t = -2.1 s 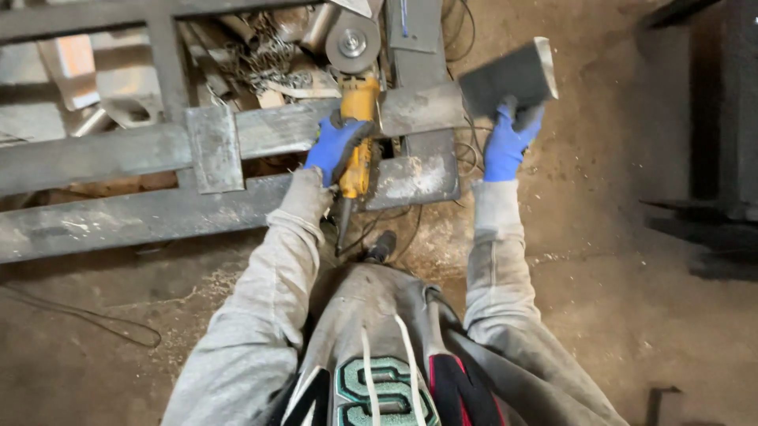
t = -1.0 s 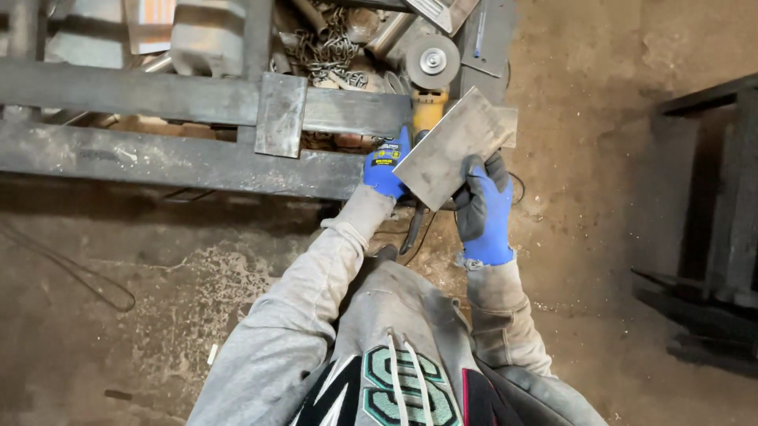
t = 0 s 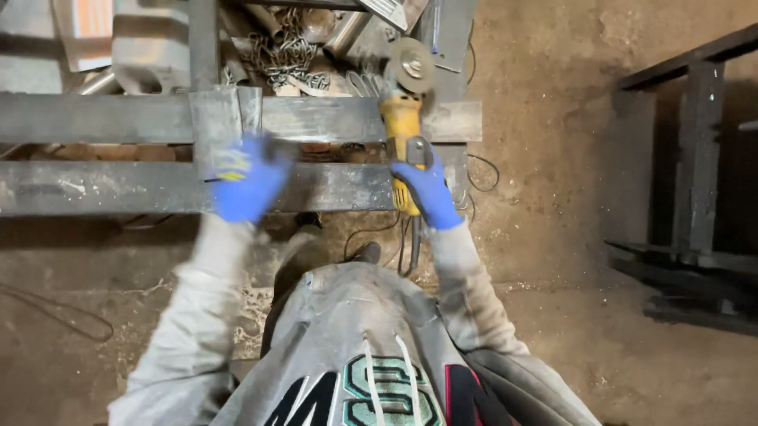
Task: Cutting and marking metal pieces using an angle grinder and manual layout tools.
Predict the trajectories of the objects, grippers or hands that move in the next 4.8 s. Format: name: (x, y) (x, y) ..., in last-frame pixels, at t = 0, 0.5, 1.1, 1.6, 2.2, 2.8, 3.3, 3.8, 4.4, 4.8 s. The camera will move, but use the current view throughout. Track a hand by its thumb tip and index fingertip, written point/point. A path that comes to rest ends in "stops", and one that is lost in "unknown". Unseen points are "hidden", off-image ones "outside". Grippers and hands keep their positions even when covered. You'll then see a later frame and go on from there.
yellow angle grinder: (404, 133) (544, 194) (591, 255) (567, 261) (560, 250) (540, 213) (528, 203) (526, 204) (528, 201) (529, 189)
long flat steel bar: (272, 120) (272, 120) (331, 109) (369, 115) (376, 124) stops
left hand: (286, 152)/(281, 147) (456, 267)/(457, 247) (360, 154)/(374, 104) (423, 165)/(424, 103) (446, 139)/(422, 99) stops
right hand: (396, 165)/(409, 138) (576, 205)/(527, 169) (623, 277)/(587, 237) (596, 284)/(557, 243) (550, 261)/(547, 237) (515, 236)/(573, 185) (507, 225)/(559, 176) (506, 227)/(556, 175) (506, 226)/(555, 173) (506, 225)/(553, 166)

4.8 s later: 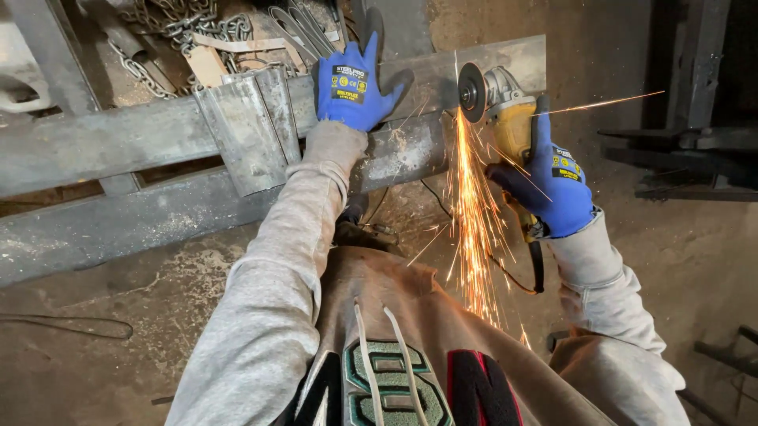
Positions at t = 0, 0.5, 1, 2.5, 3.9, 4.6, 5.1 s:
yellow angle grinder: (516, 142) (518, 126) (518, 113) (517, 138) (520, 124) (517, 136) (518, 117)
right hand: (492, 183)/(546, 109) (496, 166)/(552, 85) (497, 148)/(557, 67) (495, 176)/(550, 96) (499, 159)/(555, 91) (499, 172)/(543, 107) (498, 154)/(551, 83)

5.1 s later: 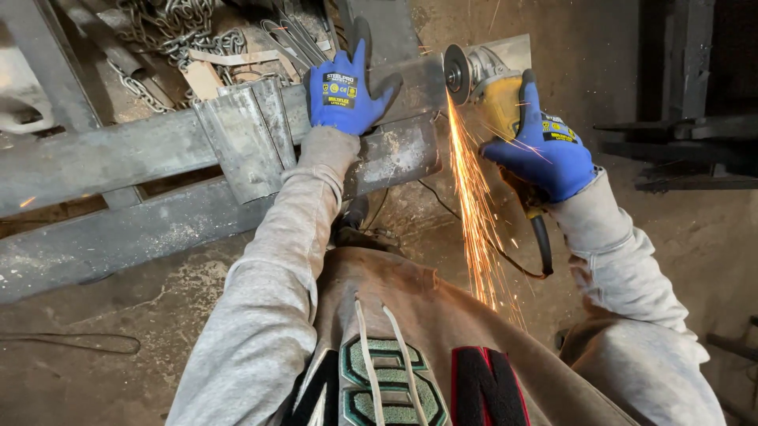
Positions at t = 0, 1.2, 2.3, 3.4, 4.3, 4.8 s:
yellow angle grinder: (507, 118) (504, 142) (503, 105) (508, 130) (509, 124) (507, 101)
right hand: (489, 156)/(538, 83) (488, 180)/(531, 107) (485, 141)/(540, 63) (490, 167)/(537, 99) (493, 167)/(539, 92) (490, 139)/(544, 62)

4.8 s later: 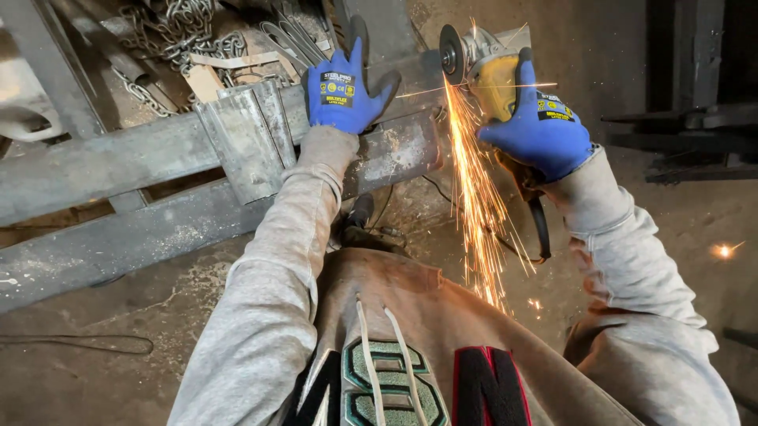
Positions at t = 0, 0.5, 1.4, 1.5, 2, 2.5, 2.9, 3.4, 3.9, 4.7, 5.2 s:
yellow angle grinder: (502, 97) (503, 102) (505, 107) (503, 105) (501, 92) (498, 88) (501, 100) (505, 124) (502, 122) (503, 118) (504, 128)
right hand: (486, 136)/(539, 57) (485, 142)/(541, 65) (491, 156)/(531, 71) (488, 145)/(538, 70) (482, 134)/(535, 53) (481, 129)/(537, 48) (485, 139)/(529, 64) (493, 164)/(534, 94) (488, 160)/(533, 89) (489, 156)/(540, 79) (492, 164)/(539, 98)

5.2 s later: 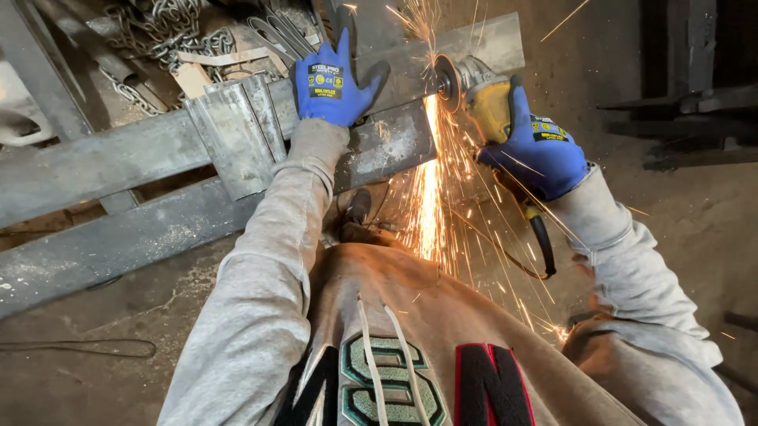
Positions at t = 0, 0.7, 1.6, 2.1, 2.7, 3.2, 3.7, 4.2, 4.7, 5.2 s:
yellow angle grinder: (495, 121) (494, 90) (495, 104) (526, 211) (502, 241) (603, 170) (596, 79) (525, 60) (533, 62) (524, 81)
small rectangular steel plate: hidden hidden hidden hidden hidden hidden (424, 25) (424, 25) (394, 78) (458, 63)
left hand: (383, 73)/(341, 26) (386, 74)/(345, 29) (342, 141)/(342, 142) (385, 64)/(342, 20) (383, 58)/(343, 8) (400, 52)/(365, 3) (444, 35)/outside (434, 79)/(413, 65) (402, 101)/(375, 105) (441, 75)/(438, 84)
right hand: (484, 158)/(530, 90) (478, 131)/(533, 56) (484, 137)/(523, 65) (505, 236)/(546, 176) (490, 248)/(497, 218) (596, 181)/(597, 147) (590, 84)/(577, 78) (526, 67)/(511, 66) (537, 59)/(521, 71) (526, 82)/(511, 88)

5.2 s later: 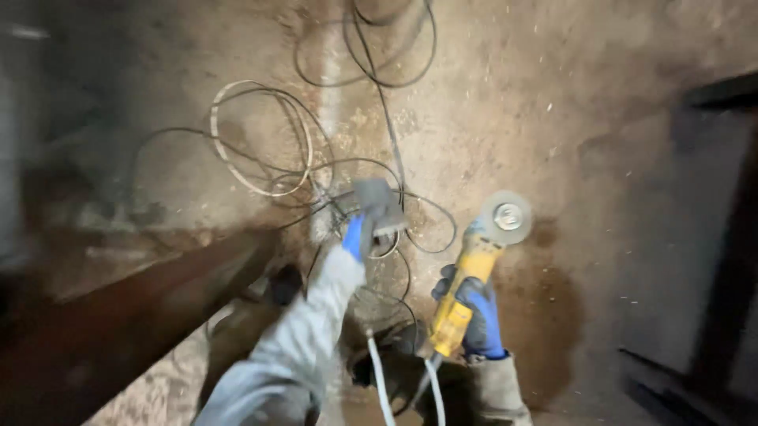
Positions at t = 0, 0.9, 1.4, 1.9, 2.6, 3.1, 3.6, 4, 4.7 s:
yellow angle grinder: (471, 275) outside outside outside outside outside outside outside outside
small rectangular steel plate: (379, 206) outside outside outside outside outside outside outside hidden
left hand: (369, 197)/(373, 198) outside outside outside outside outside outside outside outside
right hand: (466, 288)/(454, 270) outside outside outside outside outside outside outside outside

